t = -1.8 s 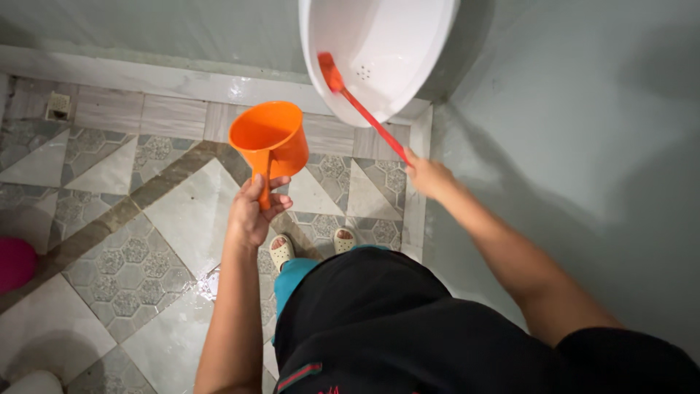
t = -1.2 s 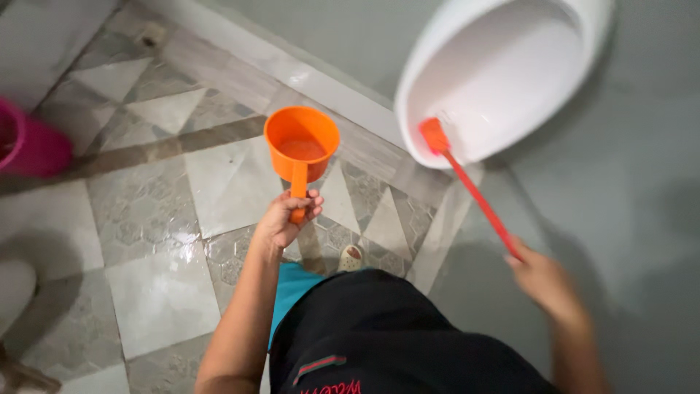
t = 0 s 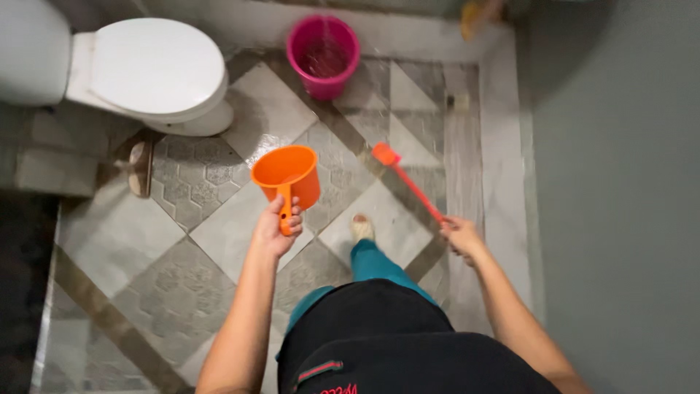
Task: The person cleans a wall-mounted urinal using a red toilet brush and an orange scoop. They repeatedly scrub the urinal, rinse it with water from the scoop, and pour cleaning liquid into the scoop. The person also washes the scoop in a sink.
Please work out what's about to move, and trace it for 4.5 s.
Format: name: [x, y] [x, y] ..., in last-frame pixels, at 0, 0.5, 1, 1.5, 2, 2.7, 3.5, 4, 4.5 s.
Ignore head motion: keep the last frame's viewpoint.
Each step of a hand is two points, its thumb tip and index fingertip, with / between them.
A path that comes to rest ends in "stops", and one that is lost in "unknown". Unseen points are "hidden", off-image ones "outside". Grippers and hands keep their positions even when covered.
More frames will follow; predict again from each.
orange plastic scoop: [287, 180] [192, 118] [126, 60] [94, 17] outside outside [319, 4] [333, 46] [323, 21]
red long-handled toilet brush: [413, 188] [318, 70] outside outside outside outside stops
left hand: [279, 194]/[294, 202] [191, 140]/[213, 138] [133, 84]/[159, 79] [111, 38]/[131, 35] outside outside [222, 31]/[228, 40] [234, 29]/[237, 37] [258, 12]/[259, 17]
right hand: [441, 228]/[440, 218] [340, 79]/[338, 81] outside outside outside outside [316, 28]/[323, 33] [334, 60]/[337, 63] [325, 43]/[328, 48]

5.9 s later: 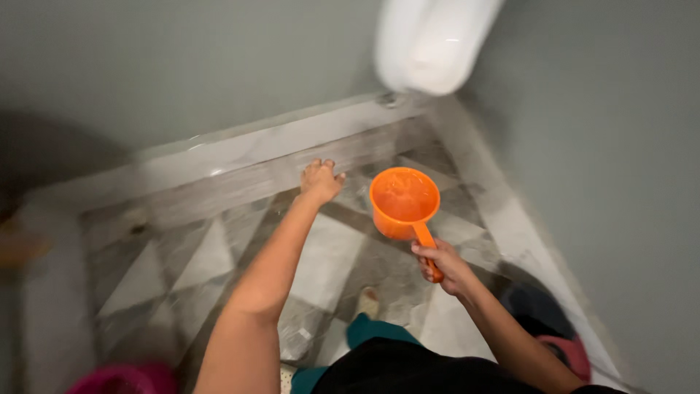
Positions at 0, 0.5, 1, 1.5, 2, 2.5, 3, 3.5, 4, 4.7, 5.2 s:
orange plastic scoop: [405, 204] [528, 131] outside outside [488, 56] outside [499, 132] [474, 10] [511, 84] [455, 26] [498, 136]
left hand: [344, 176]/[332, 164] [449, 96]/[442, 92] unknown
right hand: [415, 248]/[417, 247] [533, 162]/[534, 165] outside [638, 14]/[634, 21] [496, 75]/[495, 74] [504, 12]/[503, 15] [509, 147]/[510, 150] [478, 26]/[477, 24] [521, 119]/[517, 112] [464, 65]/[465, 59] [496, 144]/[494, 144]

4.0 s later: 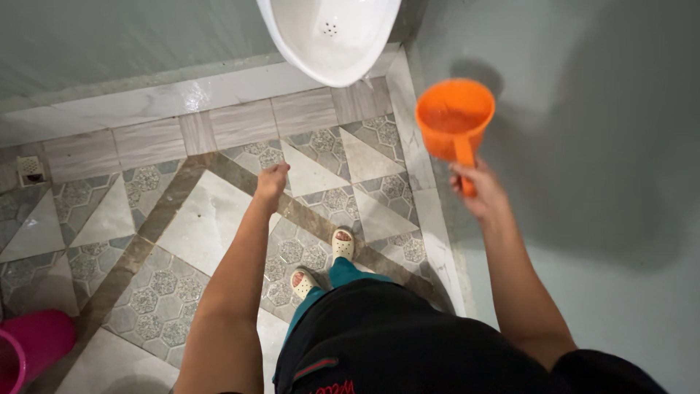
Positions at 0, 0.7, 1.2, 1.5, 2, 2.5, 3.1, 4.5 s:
orange plastic scoop: [455, 120] [394, 34] [441, 167] [418, 69] [460, 71] [443, 159] [447, 135] outside
left hand: [286, 164]/[288, 168] [284, 180]/[283, 180] [284, 180]/[285, 181] [283, 179]/[283, 180] [267, 202]/[267, 203] [259, 207]/[260, 207] [236, 227]/[240, 226] outside
right hand: [455, 167]/[455, 156] [399, 89]/[403, 79] [437, 176]/[435, 175] [407, 96]/[407, 88] [475, 124]/[466, 110] [419, 167]/[422, 157] [447, 130]/[447, 123] [129, 353]/[127, 339]

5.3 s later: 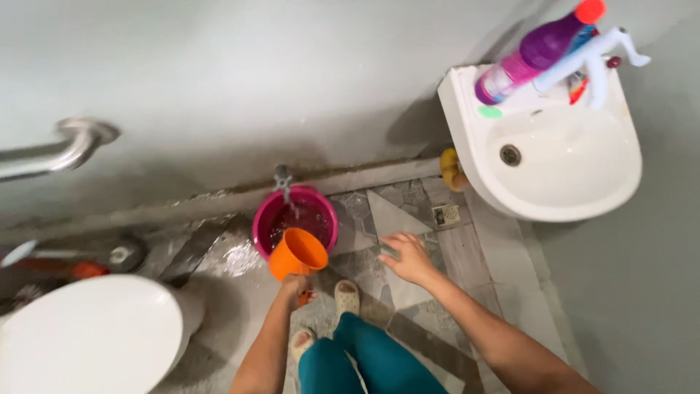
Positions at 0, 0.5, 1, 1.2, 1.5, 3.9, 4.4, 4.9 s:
orange plastic scoop: [297, 255] [285, 213] [313, 200] [335, 195] [444, 244] outside outside outside
left hand: [312, 273]/[313, 273] [293, 230]/[288, 228] [313, 227]/[307, 228] [325, 235]/[321, 228] [399, 289]/[396, 276] outside outside outside
right hand: [382, 258]/[382, 239] [384, 222]/[386, 208] [385, 219]/[386, 209] [380, 215]/[380, 203] [422, 233]/[425, 228] outside outside outside

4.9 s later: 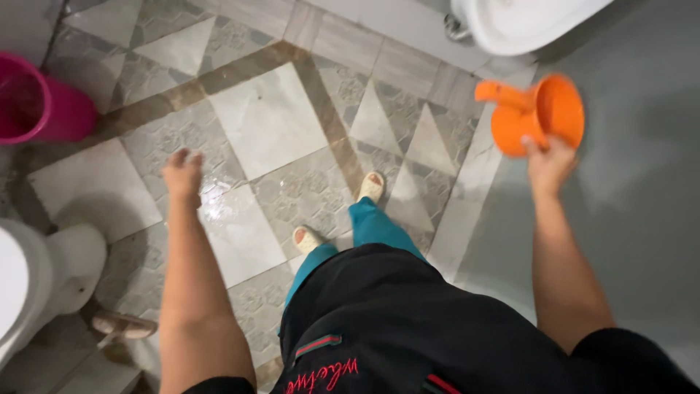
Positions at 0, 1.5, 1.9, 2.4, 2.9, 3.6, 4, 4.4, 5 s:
orange plastic scoop: [536, 115] [461, 141] [371, 142] [238, 49] [167, 59] outside outside outside outside
left hand: [198, 155]/[186, 149] [204, 189]/[196, 180] [194, 214]/[184, 208] [193, 235]/[184, 233] [193, 162]/[152, 155] outside outside outside outside
right hand: [522, 140]/[541, 144] [455, 155]/[468, 144] [363, 145]/[367, 132] [253, 85]/[264, 75] [203, 100]/[201, 89] outside outside outside outside

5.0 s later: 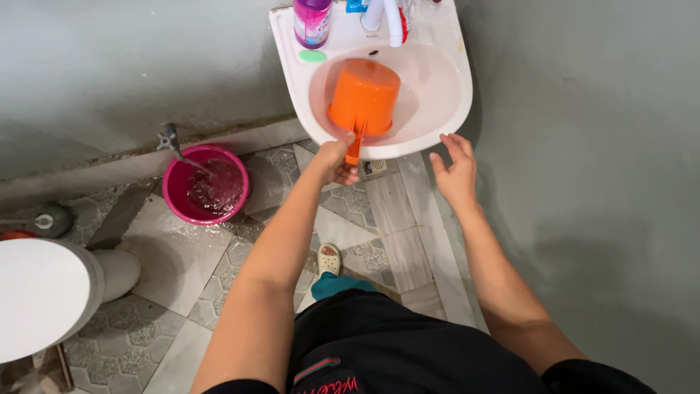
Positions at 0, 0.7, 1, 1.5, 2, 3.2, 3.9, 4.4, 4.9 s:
orange plastic scoop: [364, 100] [388, 98] stops
bottle of yellow cleaning liquid: hidden hidden outside outside outside outside outside outside [233, 336]
left hand: [349, 132]/[356, 161] [221, 199]/[217, 198] [105, 279]/[102, 277] outside outside outside outside outside [217, 269]/[204, 240]
right hand: [433, 156]/[442, 136] [277, 167]/[268, 146] [103, 278]/[75, 264] outside outside outside outside outside [277, 285]/[313, 267]

